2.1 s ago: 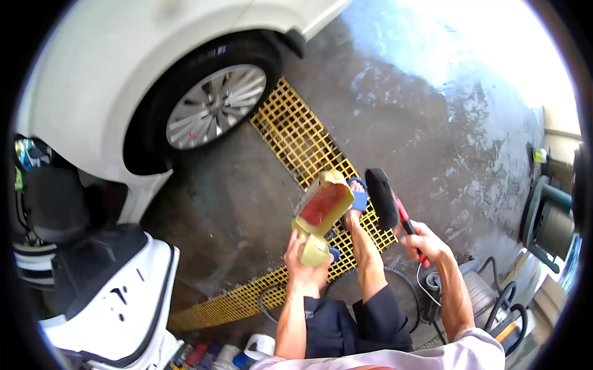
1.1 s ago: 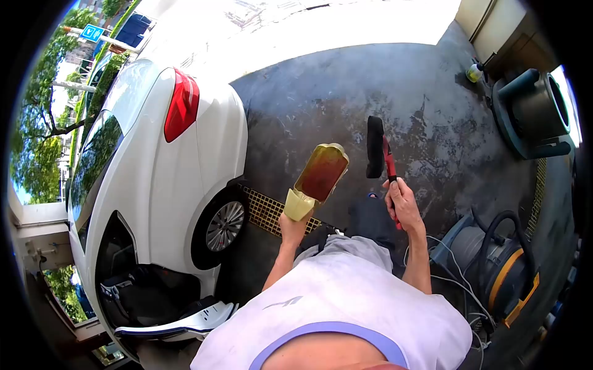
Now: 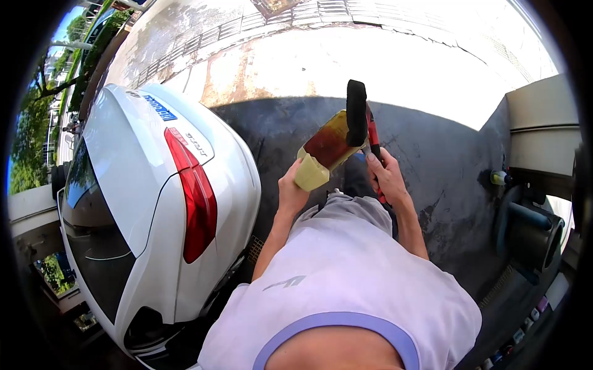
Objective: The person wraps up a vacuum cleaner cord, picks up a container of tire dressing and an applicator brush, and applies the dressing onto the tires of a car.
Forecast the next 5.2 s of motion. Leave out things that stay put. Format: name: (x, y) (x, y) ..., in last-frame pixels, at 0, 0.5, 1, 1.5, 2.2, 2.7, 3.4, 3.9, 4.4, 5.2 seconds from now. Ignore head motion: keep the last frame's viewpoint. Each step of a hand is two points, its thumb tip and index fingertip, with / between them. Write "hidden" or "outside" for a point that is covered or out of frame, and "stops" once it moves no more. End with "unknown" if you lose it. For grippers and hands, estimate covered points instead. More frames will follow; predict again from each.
yellow cut-open plastic jug: (326, 150) (226, 41) (174, 24) (149, 29) (121, 41) (99, 70) (86, 105) (85, 135) (99, 143) (126, 141)
red-handled black sponge applicator brush: (368, 129) (262, 34) (214, 18) (157, 25) (135, 36) (112, 60) (94, 99) (89, 130) (97, 144) (121, 150)
left hand: (311, 175)/(307, 162) (253, 85)/(246, 77) (196, 54)/(192, 50) (169, 46)/(164, 47) (136, 50)/(134, 52) (117, 70)/(115, 72) (100, 104)/(98, 109) (98, 125)/(99, 128) (110, 130)/(111, 134) (136, 130)/(138, 132)
right hand: (369, 153)/(369, 163) (269, 41)/(279, 49) (217, 23)/(221, 28) (161, 23)/(168, 24) (137, 35)/(140, 36) (114, 56)/(117, 56) (95, 96)/(97, 95) (89, 125)/(90, 123) (94, 141)/(94, 139) (117, 148)/(119, 149)

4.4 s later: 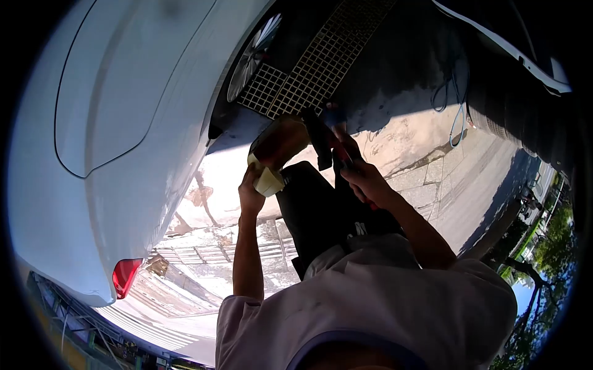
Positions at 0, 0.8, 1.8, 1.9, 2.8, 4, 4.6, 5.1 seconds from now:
yellow cut-open plastic jug: (276, 151) (277, 125) (268, 143) (268, 143) (275, 134) (280, 146) stops
red-handled black sponge applicator brush: (334, 148) (289, 101) (322, 157) (320, 154) (237, 102) (248, 110) (259, 100) (255, 98)
left hand: (265, 178)/(258, 164) (279, 146)/(272, 140) (404, 194)/(399, 191) (384, 186)/(378, 183) (281, 147)/(275, 142) (279, 158)/(273, 154) stops
right hand: (343, 170)/(350, 178) (301, 110)/(302, 106) (325, 172)/(330, 176) (324, 166)/(328, 170) (253, 108)/(248, 97) (264, 119)/(258, 105) (269, 104)/(266, 94) (264, 102)/(262, 94)

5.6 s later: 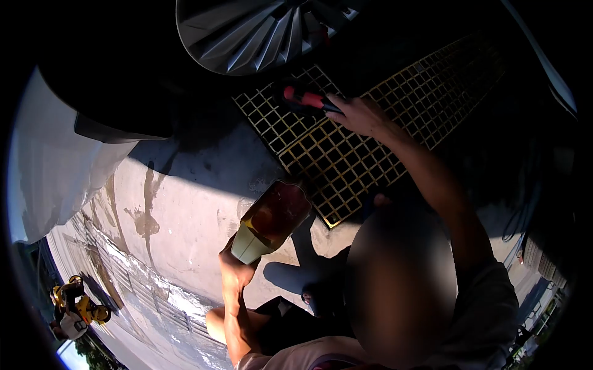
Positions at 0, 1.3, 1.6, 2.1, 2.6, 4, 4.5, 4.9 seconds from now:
red-handled black sponge applicator brush: (309, 99) (401, 2) (331, 88) (314, 81) (98, 41) outside hidden (401, 30)
right hand: (328, 112)/(329, 94) (390, 16)/(397, 18) (339, 91)/(338, 99) (308, 86)/(300, 95) (155, 76)/(172, 13) (440, 21)/(444, 6) outside (405, 50)/(410, 32)

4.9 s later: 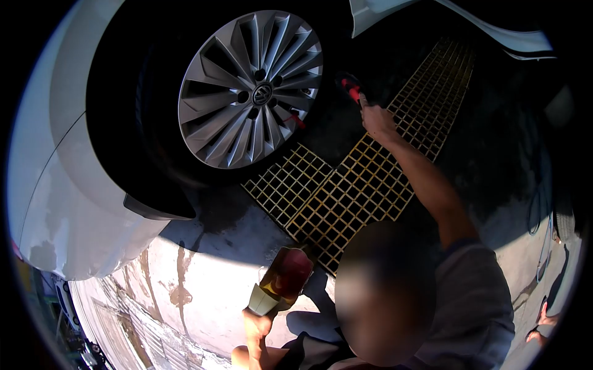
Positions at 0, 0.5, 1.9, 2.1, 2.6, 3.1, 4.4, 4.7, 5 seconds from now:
red-handled black sponge applicator brush: (353, 91) (340, 72) (288, 26) (259, 27) (196, 154) (202, 70) (340, 51) (307, 142) (263, 183)
right hand: (361, 107)/(360, 88) (335, 94)/(346, 78) (289, 26)/(262, 35) (264, 30)/(235, 39) (205, 175)/(214, 177) (196, 100)/(212, 103) (335, 62)/(336, 73) (304, 146)/(298, 158) (266, 182)/(256, 195)

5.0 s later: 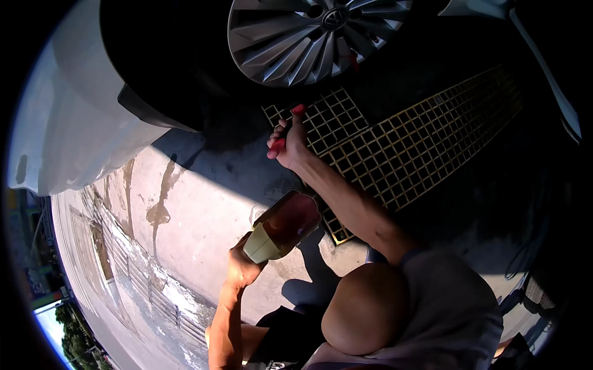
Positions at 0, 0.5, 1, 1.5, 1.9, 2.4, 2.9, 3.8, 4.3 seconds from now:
yellow cut-open plastic jug: (283, 227) (264, 250) (294, 281) hidden hidden hidden hidden hidden hidden
red-handled black sponge applicator brush: (296, 113) (219, 126) (464, 356) hidden hidden hidden hidden hidden hidden
left hand: (265, 257)/(262, 239) (265, 255)/(261, 239) (269, 324)/(265, 307) unknown
right hand: (298, 113)/(282, 124) (246, 138)/(216, 154) outside unknown

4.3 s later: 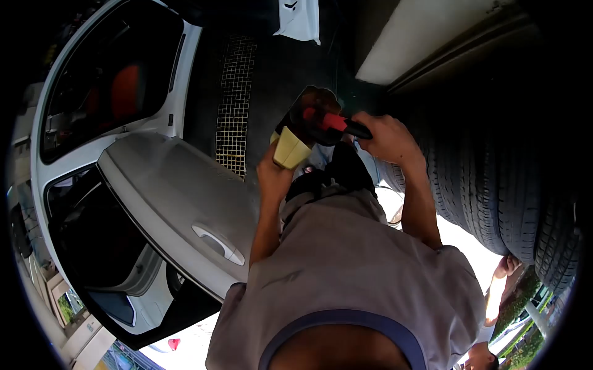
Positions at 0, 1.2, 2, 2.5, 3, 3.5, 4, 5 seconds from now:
yellow cut-open plastic jug: (304, 128) (227, 64) (265, 85) (232, 97) (224, 70) outside outside outside
red-handled black sponge applicator brush: (332, 121) (245, 39) (267, 63) (262, 38) (258, 16) outside outside outside
white car front passenger door: (255, 15) outside (159, 26) (157, 63) (161, 70) (155, 74) stops
left hand: (296, 158)/(284, 141) (224, 91)/(213, 85) (269, 110)/(252, 104) (227, 102)/(218, 96) (222, 68)/(216, 64) outside outside outside

